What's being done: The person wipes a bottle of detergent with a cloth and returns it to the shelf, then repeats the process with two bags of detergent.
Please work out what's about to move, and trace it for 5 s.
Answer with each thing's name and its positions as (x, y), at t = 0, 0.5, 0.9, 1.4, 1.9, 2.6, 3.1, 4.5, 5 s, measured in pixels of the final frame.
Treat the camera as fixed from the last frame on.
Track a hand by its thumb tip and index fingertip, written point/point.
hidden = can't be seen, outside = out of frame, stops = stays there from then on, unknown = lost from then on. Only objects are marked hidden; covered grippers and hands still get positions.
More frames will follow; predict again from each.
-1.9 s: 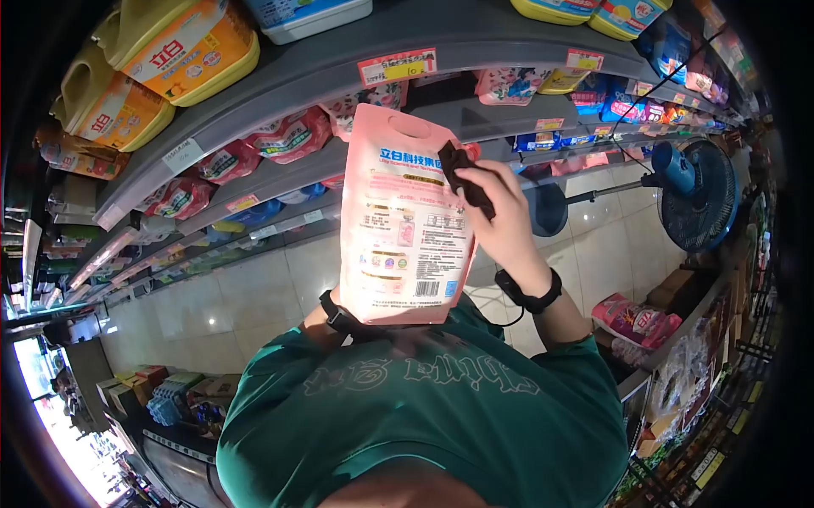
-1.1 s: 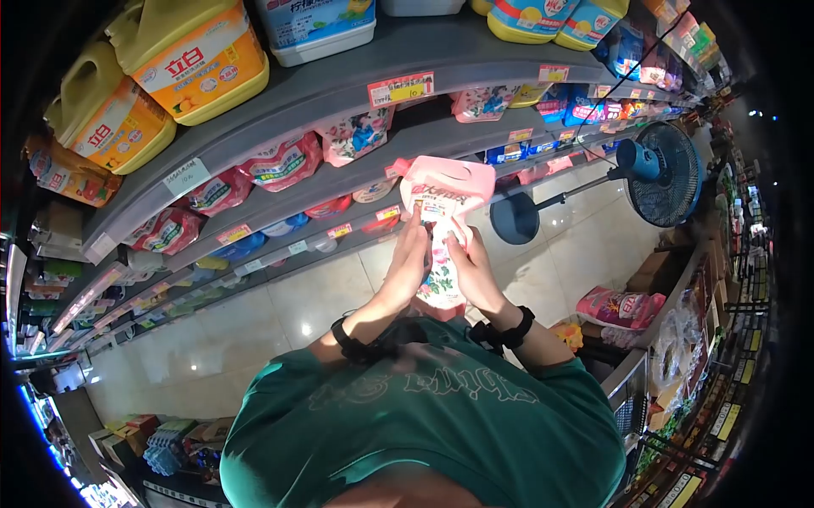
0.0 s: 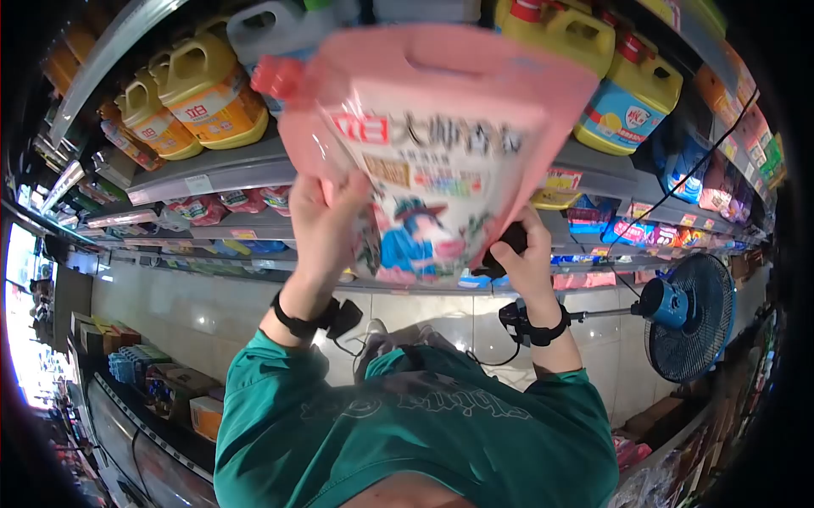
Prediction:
pink floral detergent pouch: (430, 152) (413, 50) (434, 50) (442, 81) stops
pink floral detergent pouch: hidden hidden hidden hidden hidden (431, 192) (439, 194) (402, 204) (418, 212)
dark brown cloth: (504, 249) (504, 258) (497, 264) (491, 259) (503, 275) (515, 283) (494, 278) (480, 279) (477, 279)
left hand: (362, 173)/(349, 155) (367, 49)/(359, 39) (396, 44)/(384, 37) (440, 238)/(442, 220) (425, 165)/(421, 159) (428, 168)/(421, 164) (424, 182)/(421, 178) (383, 207)/(380, 202) (387, 203)/(388, 197)
right hand: (485, 244)/(495, 221) (503, 243)/(504, 240) (498, 248)/(497, 244) (489, 245)/(489, 239) (505, 262)/(504, 251) (518, 268)/(516, 261) (495, 263)/(491, 255) (483, 260)/(475, 258) (479, 260)/(471, 257)

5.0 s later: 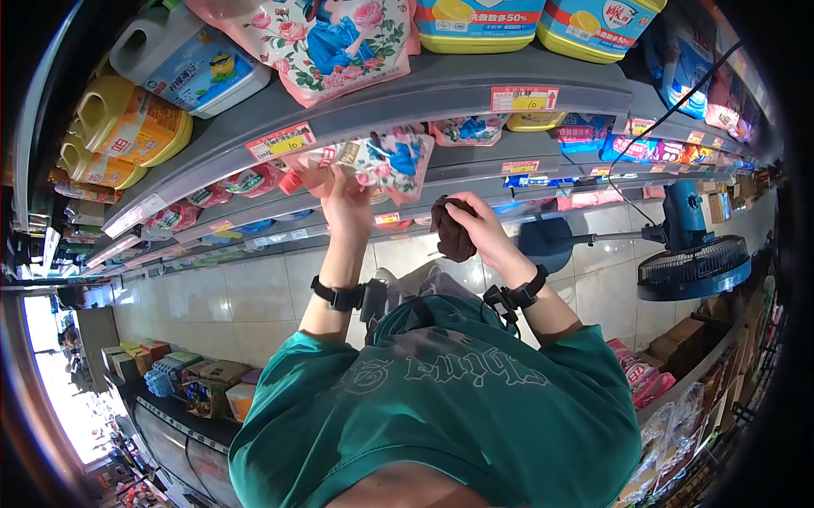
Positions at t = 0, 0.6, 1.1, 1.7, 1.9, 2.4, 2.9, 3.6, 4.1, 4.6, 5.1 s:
pink floral detergent pouch: (371, 165) (402, 260) (406, 300) (403, 284) (386, 300) (372, 311) (358, 309) (338, 305) (327, 298) (319, 311) (314, 296)
dark brown cloth: (453, 229) (447, 228) (442, 256) (447, 321) (441, 316) (426, 304) (345, 299) (325, 285) (290, 344) (325, 273) (317, 311)
left hand: (333, 165)/(336, 157) (366, 268)/(373, 262) (369, 329)/(383, 291) unknown
right hand: (450, 206)/(443, 204) (448, 253)/(435, 205) (450, 303)/(442, 278) (438, 252)/(436, 240) (418, 267)/(413, 260) (402, 281)/(416, 260) (345, 291)/(336, 259) (346, 290)/(312, 269) (313, 367)/(291, 361) (346, 292)/(319, 272) (346, 314)/(313, 297)

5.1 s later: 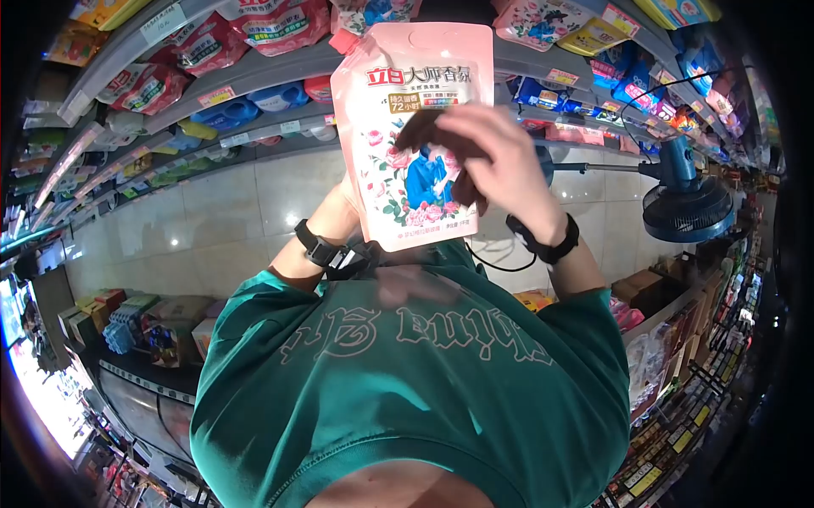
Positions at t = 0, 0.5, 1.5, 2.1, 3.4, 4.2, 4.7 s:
pink floral detergent pouch: (413, 137) (408, 128) (405, 121) (418, 136) (398, 133) (417, 154) (409, 144)
dark brown cloth: (439, 146) (393, 216) (395, 189) (503, 172) (442, 153) (407, 112) (392, 181)
left hand: (381, 121)/(431, 115) (386, 129)/(420, 112) (362, 117)/(411, 109) (376, 115)/(433, 121) (425, 163)/(460, 165) (416, 152)/(454, 154) (413, 143)/(451, 145)
right hand: (477, 153)/(449, 122) (432, 229)/(401, 213) (435, 207)/(404, 184) (498, 115)/(478, 105) (424, 151)/(423, 116) (441, 125)/(411, 94) (401, 209)/(385, 185)

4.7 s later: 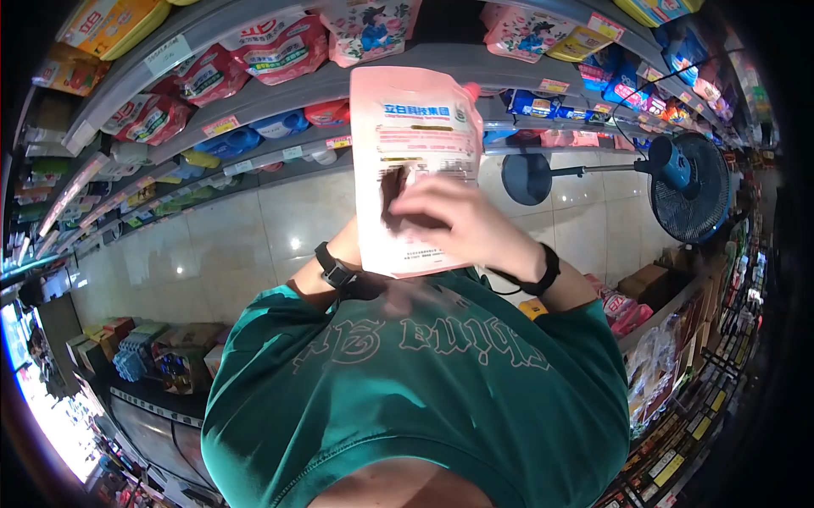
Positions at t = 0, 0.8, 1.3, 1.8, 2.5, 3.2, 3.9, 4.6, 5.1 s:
pink floral detergent pouch: (416, 168) (447, 142) (537, 109) (544, 122) (504, 97) (482, 50) (465, 39) stops
dark brown cloth: (404, 206) (455, 227) (561, 165) (564, 142) (566, 121) (535, 71) (509, 64) (546, 124) (555, 138)
left hand: (420, 167)/(455, 166) (467, 140)/(493, 146) (512, 115)/(516, 105) (511, 110)/(484, 97) (459, 74)/(467, 77) outside (442, 48)/(413, 37) (442, 22)/(453, 34) (443, 12)/(450, 17)
right hand: (415, 231)/(398, 210) (454, 238)/(446, 227) (533, 179)/(547, 116) (564, 138)/(562, 135) (548, 93)/(540, 94) (526, 30)/(520, 38) (513, 27)/(505, 26) (549, 91)/(548, 92) (558, 108)/(557, 111)

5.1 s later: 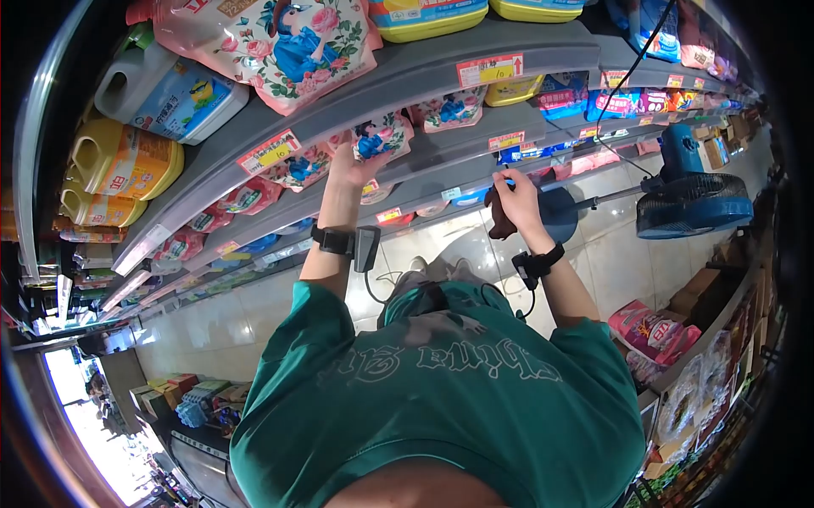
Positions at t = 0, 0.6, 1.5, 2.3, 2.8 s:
pink floral detergent pouch: (376, 138) (379, 132) (381, 119) hidden hidden
dark brown cloth: (500, 212) (494, 217) (499, 224) (514, 229) (524, 204)
left hand: (346, 123)/(363, 118) (349, 109)/(359, 106) (395, 109)/(381, 95) (396, 105)/(390, 84) (383, 167)/(389, 162)
right hand: (496, 176)/(499, 178) (488, 180)/(492, 182) (494, 187)/(498, 188) (515, 190)/(517, 191) (520, 166)/(520, 165)

